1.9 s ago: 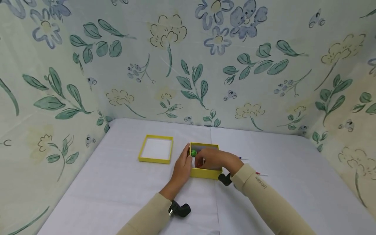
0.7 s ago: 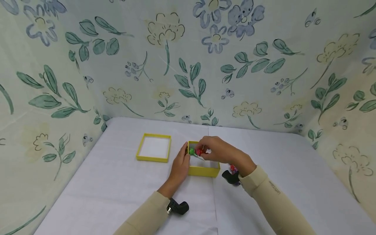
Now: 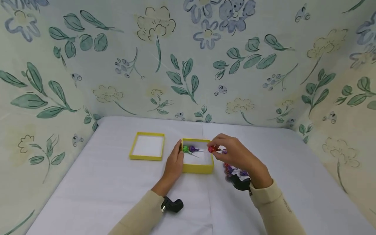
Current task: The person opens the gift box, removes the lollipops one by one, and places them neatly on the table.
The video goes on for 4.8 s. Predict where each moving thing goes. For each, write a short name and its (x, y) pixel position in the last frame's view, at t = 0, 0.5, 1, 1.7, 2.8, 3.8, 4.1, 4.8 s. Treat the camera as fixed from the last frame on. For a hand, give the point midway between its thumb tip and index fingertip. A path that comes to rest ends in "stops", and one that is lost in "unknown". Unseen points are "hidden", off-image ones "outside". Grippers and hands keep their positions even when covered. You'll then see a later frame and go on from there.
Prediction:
red lollipop: (212, 149) (230, 148) (238, 149) (241, 152) (242, 155) (241, 156) stops
right hand: (214, 152) (232, 150) (239, 151) (243, 154) (244, 156) stops

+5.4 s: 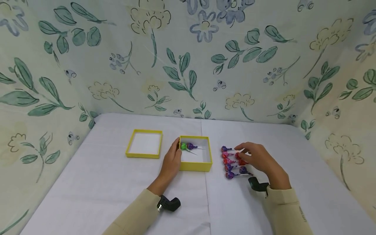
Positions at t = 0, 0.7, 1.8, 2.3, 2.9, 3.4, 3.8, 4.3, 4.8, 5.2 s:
purple lollipop: (191, 146) (191, 146) (191, 146) (191, 146) (192, 148) (192, 148) (193, 146) (196, 139) (209, 134) (229, 138)
right hand: (241, 153) (224, 152) (194, 144) (192, 147) (192, 150) (192, 150) (191, 146) (196, 140) (210, 135) (230, 138)

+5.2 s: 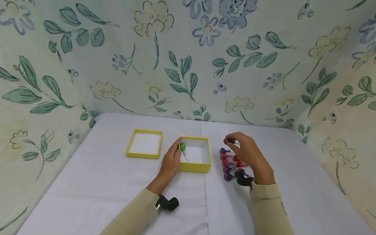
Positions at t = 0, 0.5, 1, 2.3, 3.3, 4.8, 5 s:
purple lollipop: (228, 141) (237, 145) (238, 149) (236, 153) hidden (234, 154) (234, 154)
right hand: (229, 142) (239, 146) (240, 150) (238, 153) (228, 144) (190, 141) (188, 142)

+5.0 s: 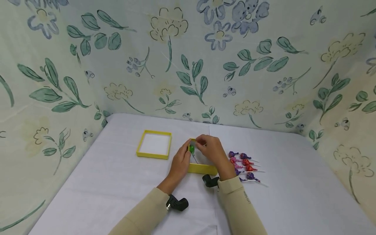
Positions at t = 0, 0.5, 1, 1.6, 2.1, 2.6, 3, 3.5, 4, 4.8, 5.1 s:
right hand: (198, 143) (196, 146) (196, 147) (195, 149) (196, 150) (194, 153) (194, 153) (193, 153) (193, 153) (193, 150) (195, 147)

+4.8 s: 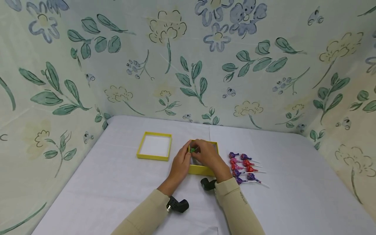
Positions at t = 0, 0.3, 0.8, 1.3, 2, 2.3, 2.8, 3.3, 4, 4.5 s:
green lollipop: (193, 150) (194, 147) (199, 142) (209, 139) (235, 141) (243, 141) (246, 145) (246, 147) stops
right hand: (194, 151) (195, 148) (199, 143) (209, 139) (235, 142) (243, 141) (247, 144) (248, 147) stops

